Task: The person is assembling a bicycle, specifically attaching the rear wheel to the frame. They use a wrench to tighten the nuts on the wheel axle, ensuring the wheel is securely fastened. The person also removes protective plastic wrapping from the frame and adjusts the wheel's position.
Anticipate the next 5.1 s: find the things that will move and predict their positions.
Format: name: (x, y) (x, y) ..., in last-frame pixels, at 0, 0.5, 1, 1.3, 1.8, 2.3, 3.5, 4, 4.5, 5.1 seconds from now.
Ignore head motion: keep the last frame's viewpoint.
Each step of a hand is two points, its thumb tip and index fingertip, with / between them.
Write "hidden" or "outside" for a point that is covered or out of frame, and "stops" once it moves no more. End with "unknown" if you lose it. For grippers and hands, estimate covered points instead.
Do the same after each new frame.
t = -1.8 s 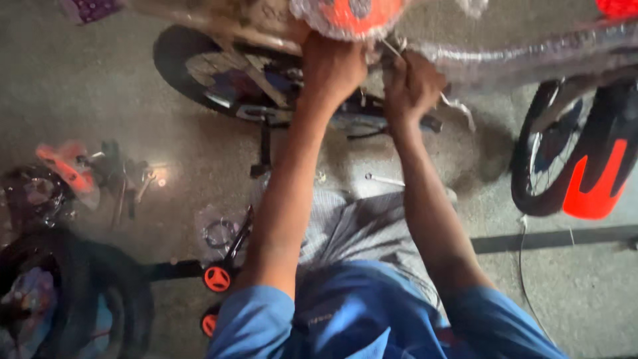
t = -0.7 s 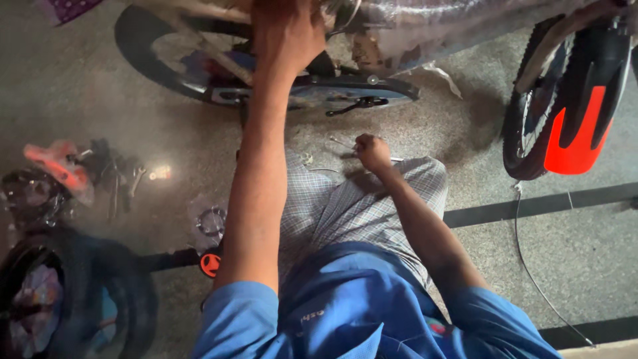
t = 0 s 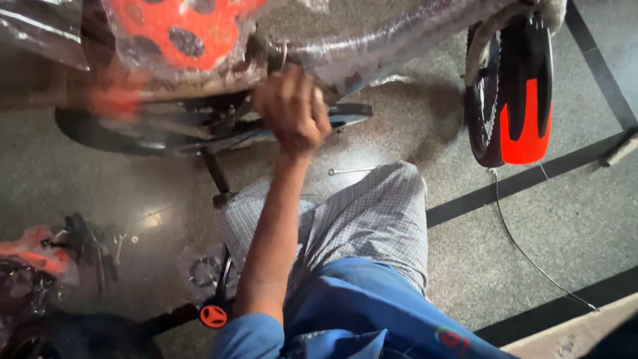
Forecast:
child's bicycle: (319, 70) (323, 73) (333, 64) (292, 77) (297, 68) (297, 74) (250, 115) (245, 126) (242, 144) (230, 155)
small open-ended wrench: (492, 174) (492, 174) (492, 174) (492, 174) (492, 174) (492, 174) (434, 165) (501, 233) (454, 199) (271, 223)
thin brake cable: (520, 251) (520, 251) (520, 251) (520, 251) (520, 251) (520, 251) (520, 251) (497, 228) (454, 197) (336, 235)
left hand: (316, 88)/(303, 70) (338, 92)/(332, 77) (377, 80)/(365, 66) (468, 105)/(462, 88) (381, 59)/(371, 74) (343, 73)/(343, 75) (305, 112)/(300, 122) (295, 123)/(294, 128) (286, 148)/(282, 149) (229, 161)/(258, 156)
right hand: (442, 45)/(441, 44) (450, 36)/(450, 34) (482, 69)/(484, 68) (488, 67)/(491, 65) (336, 120)/(340, 112) (458, 139)/(464, 134) (425, 163)/(422, 163) (488, 222)/(500, 222) (449, 187)/(459, 190) (343, 181)/(341, 173)

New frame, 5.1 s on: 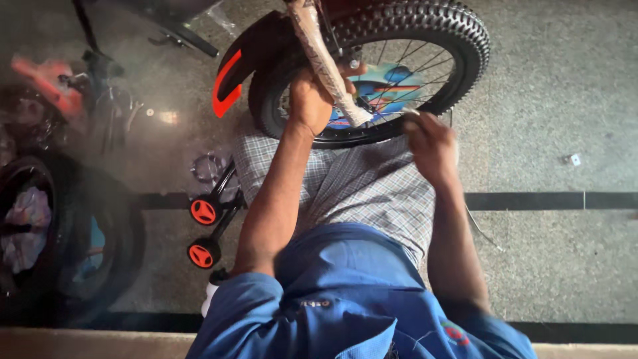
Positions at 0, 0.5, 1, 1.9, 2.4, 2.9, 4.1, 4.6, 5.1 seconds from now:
child's bicycle: (314, 55) (314, 58) (320, 57) hidden hidden (323, 91) (320, 70) (322, 62) (324, 55)
small open-ended wrench: (412, 113) (354, 73) (358, 61) hidden hidden hidden hidden (357, 48) (355, 62)
left hand: (311, 62)/(341, 67) (348, 80)/(358, 70) (342, 66)/(350, 57) unknown
right hand: (413, 127)/(413, 118) (357, 75)/(344, 87) (352, 67)/(349, 72) (338, 66)/(335, 66) unknown

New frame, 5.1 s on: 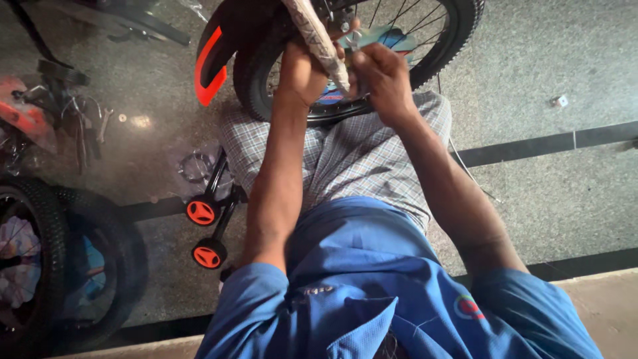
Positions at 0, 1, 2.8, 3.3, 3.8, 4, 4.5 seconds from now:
child's bicycle: (314, 40) (311, 36) (327, 34) (326, 43) (325, 52) (327, 42) (286, 39)
small open-ended wrench: (355, 44) (431, 41) hidden hidden hidden hidden (472, 62)
left hand: (318, 30)/(338, 22) (347, 26)/(330, 23) outside unknown
right hand: (365, 55)/(358, 65) (438, 25)/(431, 34) unknown

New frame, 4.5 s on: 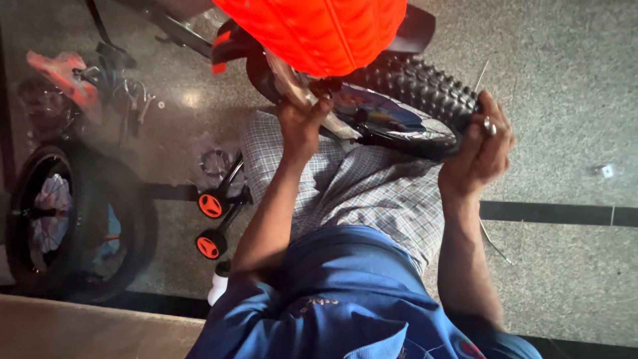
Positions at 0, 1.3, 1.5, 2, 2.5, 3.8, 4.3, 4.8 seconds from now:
child's bicycle: (319, 75) (320, 54) (318, 50) (325, 48) (322, 48) (326, 42) (315, 41) (306, 44)
small open-ended wrench: (489, 127) (515, 37) (401, 83) (370, 66) hidden hidden (372, 84) (371, 99)
left hand: (328, 102)/(324, 93) (308, 65)/(345, 68) (327, 64)/(359, 61) (344, 67)/(353, 79) (348, 66)/(355, 75) (345, 58)/(351, 75) (342, 61)/(363, 68) (325, 102)/(339, 87)
right hand: (479, 122)/(478, 112) (506, 43)/(501, 35) (413, 96)/(409, 90) (382, 60)/(375, 65) (376, 68)/(384, 73) (385, 64)/(391, 74) (377, 92)/(377, 77) (372, 120)/(364, 118)

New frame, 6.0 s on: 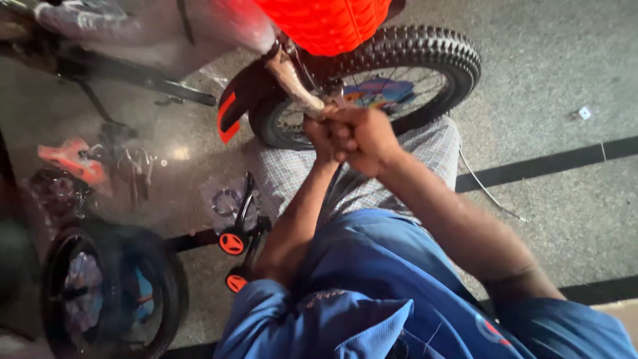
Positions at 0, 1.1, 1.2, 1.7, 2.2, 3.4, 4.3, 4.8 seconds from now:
child's bicycle: (294, 70) (291, 69) (290, 71) (293, 69) (289, 70) (295, 69) (243, 58) (216, 89)
small open-ended wrench: hidden (360, 112) (367, 117) (346, 98) hidden (365, 131) (390, 71) (435, 16)
left hand: (332, 102)/(334, 106) (335, 98)/(328, 97) (337, 95)/(330, 97) (343, 99)/(338, 100) (334, 105)/(326, 101) (336, 95)/(327, 93) (276, 58)/(276, 65) (210, 90)/(219, 100)
right hand: (339, 109)/(342, 116) (368, 117)/(360, 133) (372, 121)/(364, 137) (354, 107)/(354, 100) (341, 119)/(348, 108) (366, 138)/(372, 139) (407, 54)/(395, 63) (427, 22)/(418, 28)

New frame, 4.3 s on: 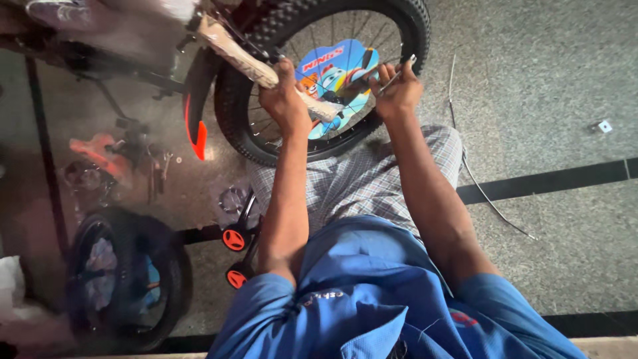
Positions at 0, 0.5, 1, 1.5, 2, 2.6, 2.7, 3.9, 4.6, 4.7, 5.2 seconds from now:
child's bicycle: (259, 65) (233, 91) (221, 102) (224, 96) (257, 89) (269, 65) (268, 67) (249, 75) (249, 78) (246, 68) (224, 94)
small open-ended wrench: (398, 75) (438, 20) (408, 25) (410, 30) (448, 48) (446, 80) (432, 82) (429, 62) (437, 46) (457, 37) (329, 159)
left hand: (286, 61)/(287, 69) (225, 87)/(234, 98) (210, 98)/(209, 105) (193, 103)/(198, 103) (273, 90)/(274, 99) (317, 70)/(322, 83) (310, 69)/(316, 78) (271, 77)/(278, 99) (266, 85)/(272, 99) (234, 98)/(252, 93) (215, 63)/(211, 48)
right hand: (414, 59)/(402, 68) (431, 26)/(423, 33) (411, 28)/(403, 41) (413, 40)/(411, 61) (449, 53)/(435, 52) (441, 86)/(435, 93) (431, 89)/(426, 95) (428, 57)/(419, 65) (434, 48)/(425, 56) (451, 45)/(443, 56) (326, 164)/(333, 173)

